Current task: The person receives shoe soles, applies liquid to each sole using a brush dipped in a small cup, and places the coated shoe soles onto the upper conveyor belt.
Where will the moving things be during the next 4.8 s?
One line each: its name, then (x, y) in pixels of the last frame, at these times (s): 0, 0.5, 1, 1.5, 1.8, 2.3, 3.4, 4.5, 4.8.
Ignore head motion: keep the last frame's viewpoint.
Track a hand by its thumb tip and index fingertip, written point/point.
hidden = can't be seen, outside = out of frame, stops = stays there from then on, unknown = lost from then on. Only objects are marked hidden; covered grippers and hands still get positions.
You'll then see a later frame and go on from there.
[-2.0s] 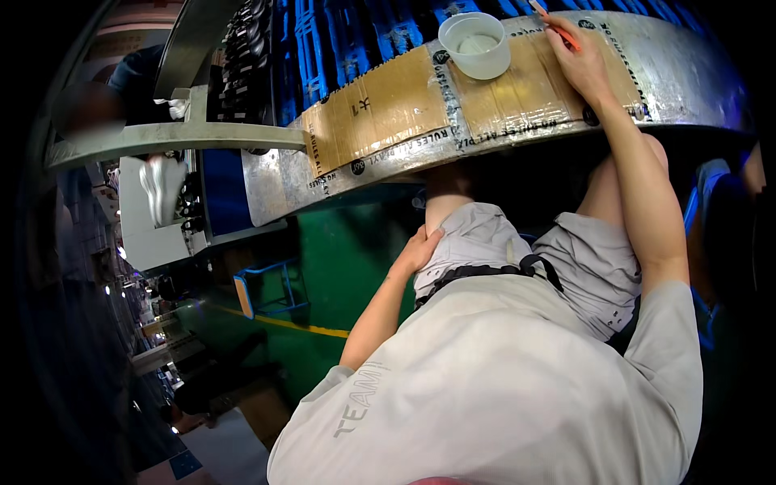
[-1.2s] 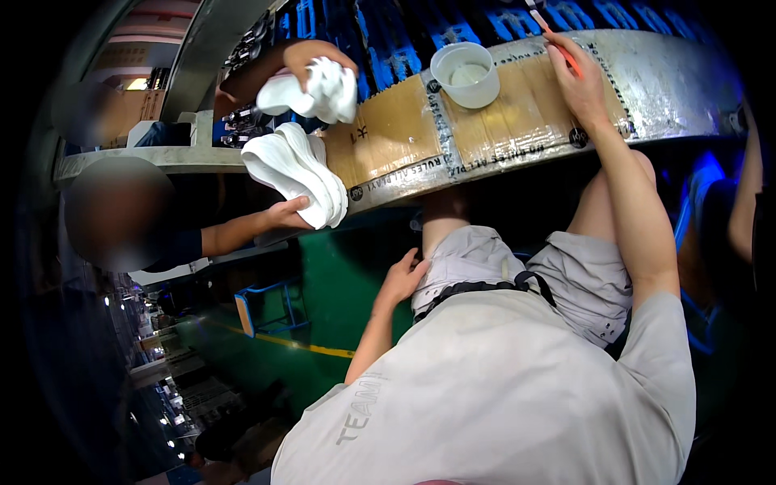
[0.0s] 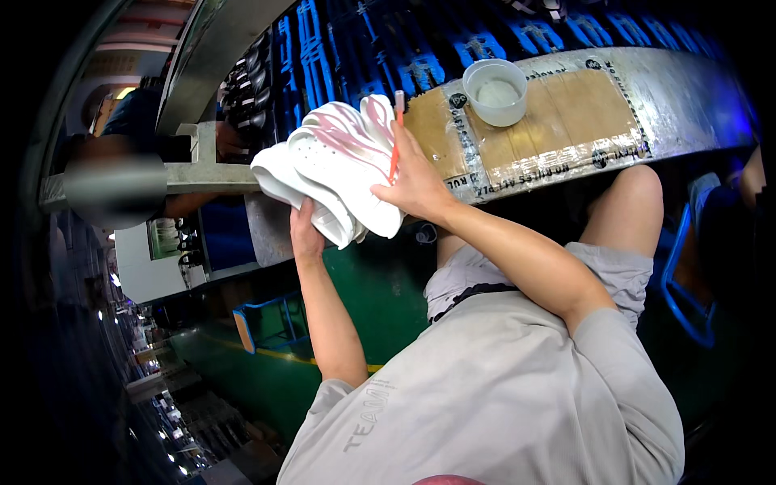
orange-handled brush: (396, 139) (413, 122) (430, 118) (421, 108) (430, 110) (531, 81) (509, 130) (478, 217) (460, 185)
white and pink shoe sole: (303, 188) (318, 182) (303, 182) (306, 212) (317, 229) (347, 240) (417, 258) (338, 182) (354, 174)
white and pink shoe sole: hidden hidden (367, 152) (356, 158) (351, 159) (402, 122) stops
white and pink shoe sole: hidden hidden (400, 134) (390, 139) (390, 136) (430, 109) stops
white and pink shoe sole: hidden (386, 134) (416, 125) (412, 132) (416, 132) (447, 108) stops
white and pink shoe sole: hidden (350, 193) (351, 172) (351, 172) (351, 172) (351, 172) (351, 172) hidden hidden
left hand: (308, 196)/(310, 179) (304, 188)/(302, 186) (282, 191)/(283, 191) (289, 217)/(295, 183) (299, 235)/(311, 198) (311, 252)/(345, 206) (376, 227)/(458, 237) (345, 244)/(307, 158) (350, 220)/(331, 152)
right hand: (375, 188)/(398, 121) (388, 169)/(409, 107) (410, 154)/(424, 97) (410, 151)/(413, 88) (429, 145)/(419, 94) (518, 78)/(509, 75) (497, 146)/(484, 142) (461, 219)/(454, 230) (463, 167)/(439, 186)

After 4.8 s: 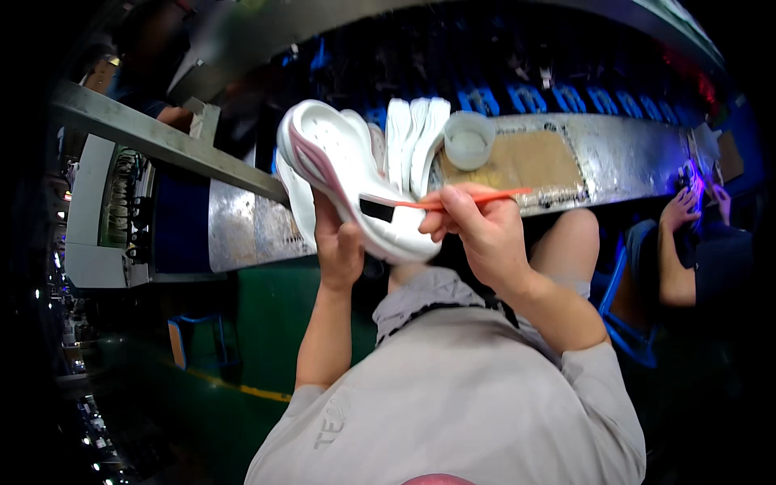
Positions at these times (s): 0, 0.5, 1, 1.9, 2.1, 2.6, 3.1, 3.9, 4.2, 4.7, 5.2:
orange-handled brush: (444, 202) (546, 193) (537, 209) (503, 137) (504, 136) (450, 204) (458, 217) (433, 250) (450, 192) (510, 206) (498, 137)
white and pink shoe sole: (352, 184) (324, 62) hidden hidden hidden hidden hidden hidden hidden hidden hidden
white and pink shoe sole: (398, 143) (398, 143) (399, 153) (358, 221) (360, 223) (364, 222) (317, 258) (353, 234) (341, 221) hidden hidden
left hand: (347, 220)/(330, 164) (254, 57)/(339, 40) (400, 126)/(371, 131) (328, 219)/(369, 189) (337, 227)/(373, 190) (353, 240)/(377, 196) (384, 260)/(324, 189) (387, 225)/(339, 184) (365, 247)/(338, 204) outside (411, 162)/(396, 148)
right hand: (450, 188)/(426, 202) (564, 191)/(545, 186) (550, 203)/(530, 203) (500, 139)/(498, 137) (504, 138)/(501, 135) (445, 213)/(437, 203) (446, 220)/(441, 222) (417, 236)/(397, 261) (465, 176)/(433, 187) (516, 200)/(498, 195) (495, 135)/(491, 135)

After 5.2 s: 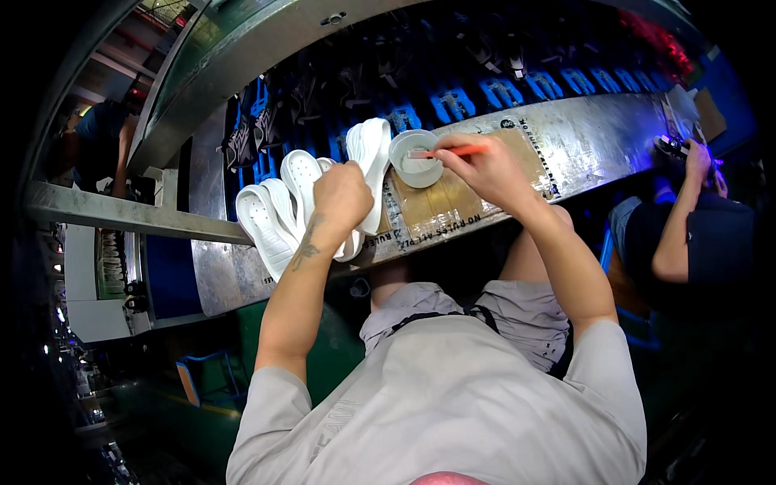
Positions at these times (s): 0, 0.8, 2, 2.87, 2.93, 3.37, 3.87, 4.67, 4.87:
orange-handled brush: (446, 152) (451, 155) (415, 255) (400, 276) (398, 262) (488, 206) (508, 201) (449, 134) (463, 149)
white and pink shoe sole: (359, 170) (369, 229) (314, 302) (338, 267) (339, 263) (352, 244) hidden hidden hidden
white and pink shoe sole: (375, 170) (375, 170) (375, 170) (375, 170) (375, 170) (375, 170) (375, 170) (393, 231) (395, 235)
left hand: (368, 188)/(352, 175) (346, 247)/(383, 222) (260, 270)/(302, 204) (338, 232)/(330, 209) (335, 230)/(325, 207) (322, 286)/(364, 237) (344, 23)/(349, 17) (391, 269)/(373, 254) (381, 263)/(394, 245)
right hand: (442, 151)/(439, 149) (440, 162)/(440, 158) (411, 253)/(399, 255) (400, 247)/(373, 280) (402, 233)/(372, 269) (502, 199)/(479, 201) (512, 201)/(495, 197) (435, 141)/(438, 141) (448, 148)/(443, 144)

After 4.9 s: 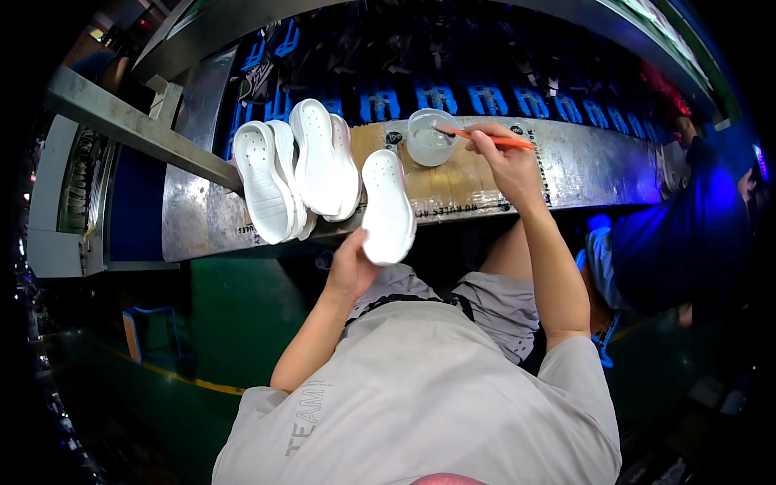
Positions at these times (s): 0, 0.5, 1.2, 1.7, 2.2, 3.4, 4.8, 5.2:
orange-handled brush: (483, 137) (449, 176) (444, 229) (448, 254) (455, 194) (488, 170) (428, 171) (449, 200)
white and pink shoe sole: (388, 207) (391, 192) (345, 230) (349, 213) (353, 201) hidden hidden hidden
white and pink shoe sole: (316, 158) (316, 158) (316, 158) (316, 158) (316, 158) (316, 160) (355, 182) (305, 165)
left hand: (371, 231)/(384, 217) (379, 219)/(413, 190) (396, 204)/(367, 149) (387, 199)/(367, 163) (374, 198)/(349, 155) (319, 157)/(296, 149) (339, 203)/(376, 170) (330, 218)/(333, 143)
right hand: (471, 132)/(464, 129) (445, 184)/(438, 178) (441, 223)/(424, 225) (444, 231)/(412, 256) (478, 175)/(449, 197) (488, 167)/(478, 168) (423, 178)/(413, 169) (442, 210)/(430, 196)

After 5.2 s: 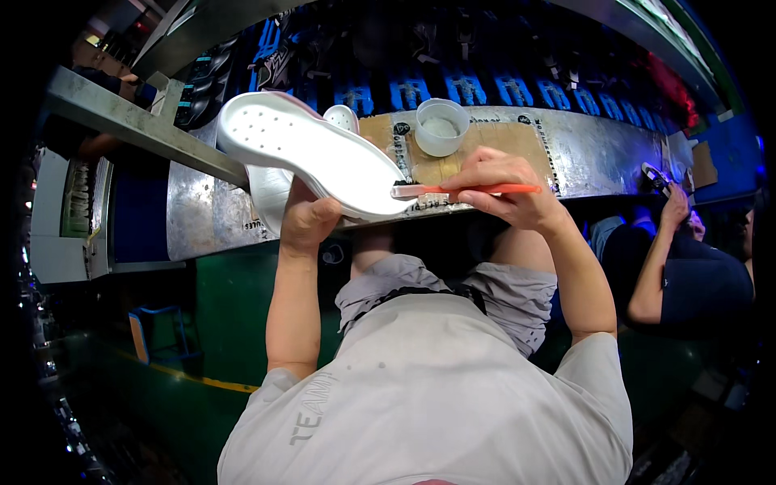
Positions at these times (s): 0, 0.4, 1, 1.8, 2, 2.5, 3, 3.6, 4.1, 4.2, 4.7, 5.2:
orange-handled brush: (466, 189) (462, 214) (457, 260) (460, 186) (475, 181) (508, 190) (509, 144) (489, 114) (472, 154) (473, 144) (458, 201) (454, 226)
white and pink shoe sole: (315, 155) (370, 242) (363, 201) (339, 193) (339, 158) outside hidden hidden hidden hidden hidden hidden
white and pink shoe sole: (269, 198) (269, 198) (269, 198) (269, 198) (269, 198) (269, 198) (268, 178) (314, 209) (372, 237) (378, 239) (351, 172) (312, 159)
left hand: (345, 209)/(345, 132) (355, 190)/(356, 130) (404, 186)/(378, 144) (396, 221)/(359, 151) (337, 196)/(346, 155) unknown
right hand: (459, 199)/(446, 185) (459, 217)/(441, 211) (446, 247)/(416, 262) (460, 182)/(445, 182) (478, 178)/(462, 176) (511, 187)/(499, 181) (505, 142)/(497, 137) (481, 114)/(474, 112) (469, 157)/(456, 153) (468, 151)/(455, 147) (449, 210)/(438, 198) (444, 220)/(430, 232)

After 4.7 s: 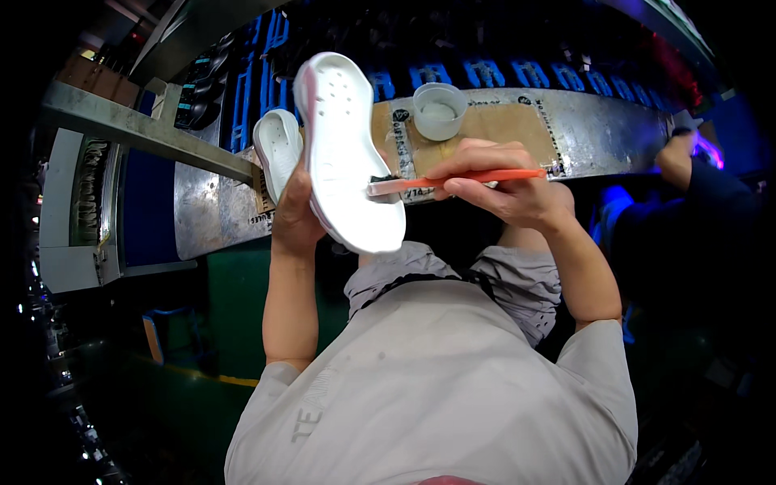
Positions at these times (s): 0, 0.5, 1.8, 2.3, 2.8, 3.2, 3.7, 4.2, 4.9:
orange-handled brush: (456, 179) (453, 205) (525, 171) (475, 100) (491, 125) (459, 149) (469, 185) (469, 243) (477, 151)
white and pink shoe sole: (346, 155) (306, 145) hidden hidden hidden hidden hidden hidden hidden
white and pink shoe sole: (352, 135) (352, 135) (352, 135) (360, 143) (380, 158) (383, 161) (358, 209) (377, 187) (386, 165)
left hand: (302, 179)/(349, 125) (338, 225)/(283, 121) outside (359, 150)/(329, 139) (359, 170)/(392, 152) (378, 208)/(400, 145) (399, 191)/(368, 125) (408, 179)/(378, 129) (386, 214)/(349, 148)
right hand: (448, 189)/(436, 177) (442, 199)/(429, 211) (538, 166)/(516, 163) (464, 101)/(467, 103) (479, 126)/(472, 124) (454, 160)/(446, 149) (458, 185)/(448, 188) (452, 233)/(434, 242) (498, 139)/(475, 152)

